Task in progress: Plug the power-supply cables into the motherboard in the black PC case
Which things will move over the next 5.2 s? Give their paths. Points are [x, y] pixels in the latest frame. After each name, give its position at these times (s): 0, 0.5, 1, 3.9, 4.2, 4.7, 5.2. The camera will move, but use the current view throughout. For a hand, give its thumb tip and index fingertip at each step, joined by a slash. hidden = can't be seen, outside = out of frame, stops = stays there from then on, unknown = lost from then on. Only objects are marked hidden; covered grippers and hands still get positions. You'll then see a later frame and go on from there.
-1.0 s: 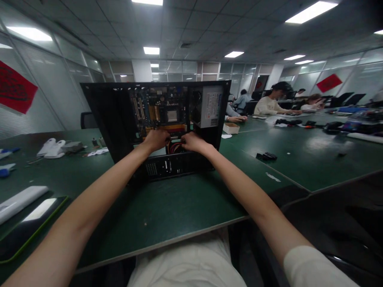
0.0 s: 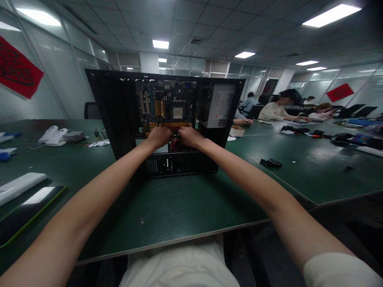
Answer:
right hand: [180, 137]/[179, 135] [181, 136]/[179, 135] [182, 136]/[179, 134] [184, 135]/[180, 136] [185, 136]/[180, 135] [184, 135]/[180, 136] [187, 137]/[191, 141]

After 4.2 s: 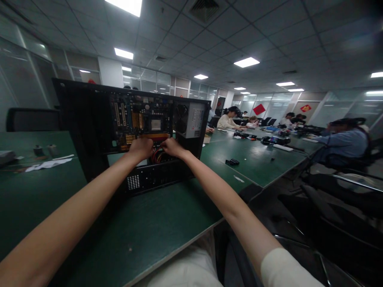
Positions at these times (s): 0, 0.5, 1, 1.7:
left hand: [153, 148]/[150, 149] [152, 148]/[150, 150] [153, 145]/[151, 149] [142, 147]/[140, 157]
right hand: [164, 147]/[158, 147] [163, 147]/[158, 148] [167, 148]/[170, 152] [173, 162]/[180, 162]

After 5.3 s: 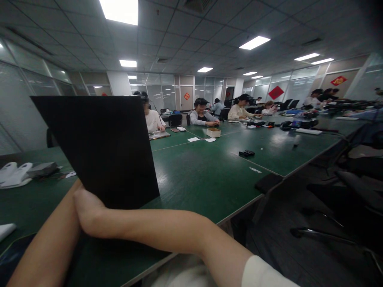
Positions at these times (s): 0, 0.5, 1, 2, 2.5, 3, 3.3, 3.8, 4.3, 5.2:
black PC case: hidden hidden [129, 143] [158, 137] [162, 138] [164, 135] stops
multicolored power-supply cable bundle: [180, 149] [180, 149] [180, 149] [180, 149] [180, 149] [177, 147] [175, 146] [179, 137] [176, 135] [173, 142]

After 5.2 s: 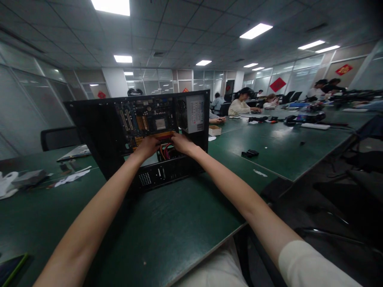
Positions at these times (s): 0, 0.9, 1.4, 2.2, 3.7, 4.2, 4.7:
right hand: [173, 143]/[171, 143] [172, 149]/[172, 149] [172, 150]/[171, 150] [165, 147]/[162, 146] [169, 146]/[167, 144] stops

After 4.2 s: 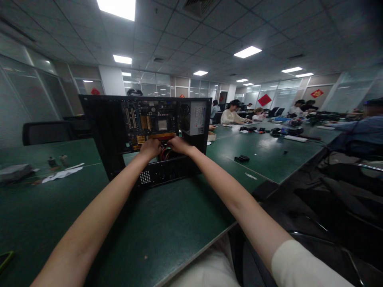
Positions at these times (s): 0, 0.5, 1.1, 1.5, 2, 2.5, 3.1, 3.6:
left hand: [160, 146]/[159, 147] [160, 146]/[159, 148] [159, 147]/[161, 147] [159, 149]/[158, 150] [159, 149]/[158, 150] [154, 150]/[151, 158] [150, 154]/[147, 160] [146, 154]/[145, 159]
right hand: [171, 146]/[168, 147] [170, 144]/[169, 147] [171, 145]/[169, 147] [171, 146]/[168, 147] [171, 146]/[169, 148] [174, 144]/[177, 147] [187, 158]/[190, 157] [185, 159]/[190, 158]

